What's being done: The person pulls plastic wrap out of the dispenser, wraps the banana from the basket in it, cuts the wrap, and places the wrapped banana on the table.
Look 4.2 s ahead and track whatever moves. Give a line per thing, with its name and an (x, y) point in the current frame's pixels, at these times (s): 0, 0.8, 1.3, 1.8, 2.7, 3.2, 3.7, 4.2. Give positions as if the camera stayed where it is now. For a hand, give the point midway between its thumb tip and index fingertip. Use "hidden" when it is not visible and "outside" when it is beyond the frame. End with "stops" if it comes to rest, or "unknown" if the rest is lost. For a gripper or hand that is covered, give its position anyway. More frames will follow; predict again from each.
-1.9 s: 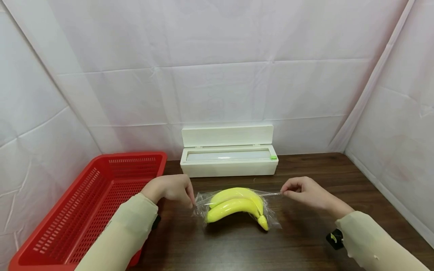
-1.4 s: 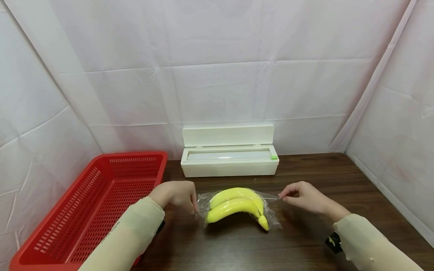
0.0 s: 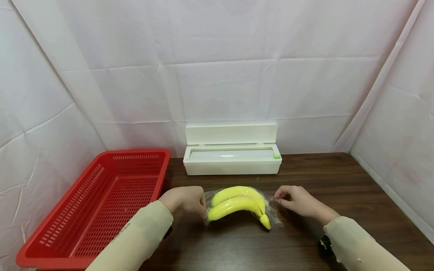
left hand: (201, 210) (204, 209) (203, 209) (201, 206) (215, 186) (224, 188) (231, 190) (235, 193)
right hand: (277, 197) (278, 198) (278, 199) (278, 198) (272, 187) (268, 187) (262, 188) (258, 192)

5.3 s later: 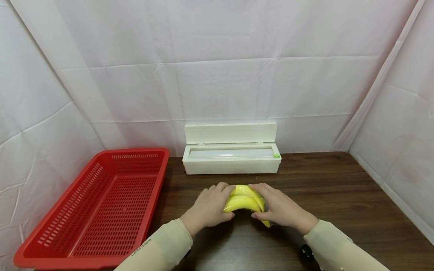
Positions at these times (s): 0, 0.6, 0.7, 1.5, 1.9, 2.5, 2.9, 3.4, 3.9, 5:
yellow banana bunch: (238, 201) (238, 199) (238, 198) (238, 197) (238, 197) (236, 195) (236, 194) (237, 195) (237, 194) (235, 190)
clear plastic wrap sheet: (240, 202) (240, 200) (240, 199) (239, 198) (239, 198) (237, 195) (238, 195) (239, 195) (239, 194) (238, 191)
left hand: (235, 197) (232, 195) (232, 194) (232, 187) (231, 186) (230, 183) (233, 180) (237, 183) (237, 189) (233, 187)
right hand: (251, 197) (251, 194) (251, 194) (249, 189) (248, 187) (247, 184) (248, 182) (250, 181) (250, 178) (256, 171)

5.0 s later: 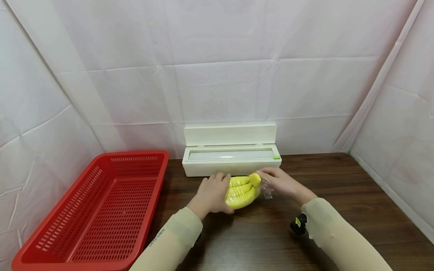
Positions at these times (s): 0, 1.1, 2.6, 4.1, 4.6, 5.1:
right hand: (257, 173) (262, 186) (260, 176) (258, 175) (258, 178) (253, 175)

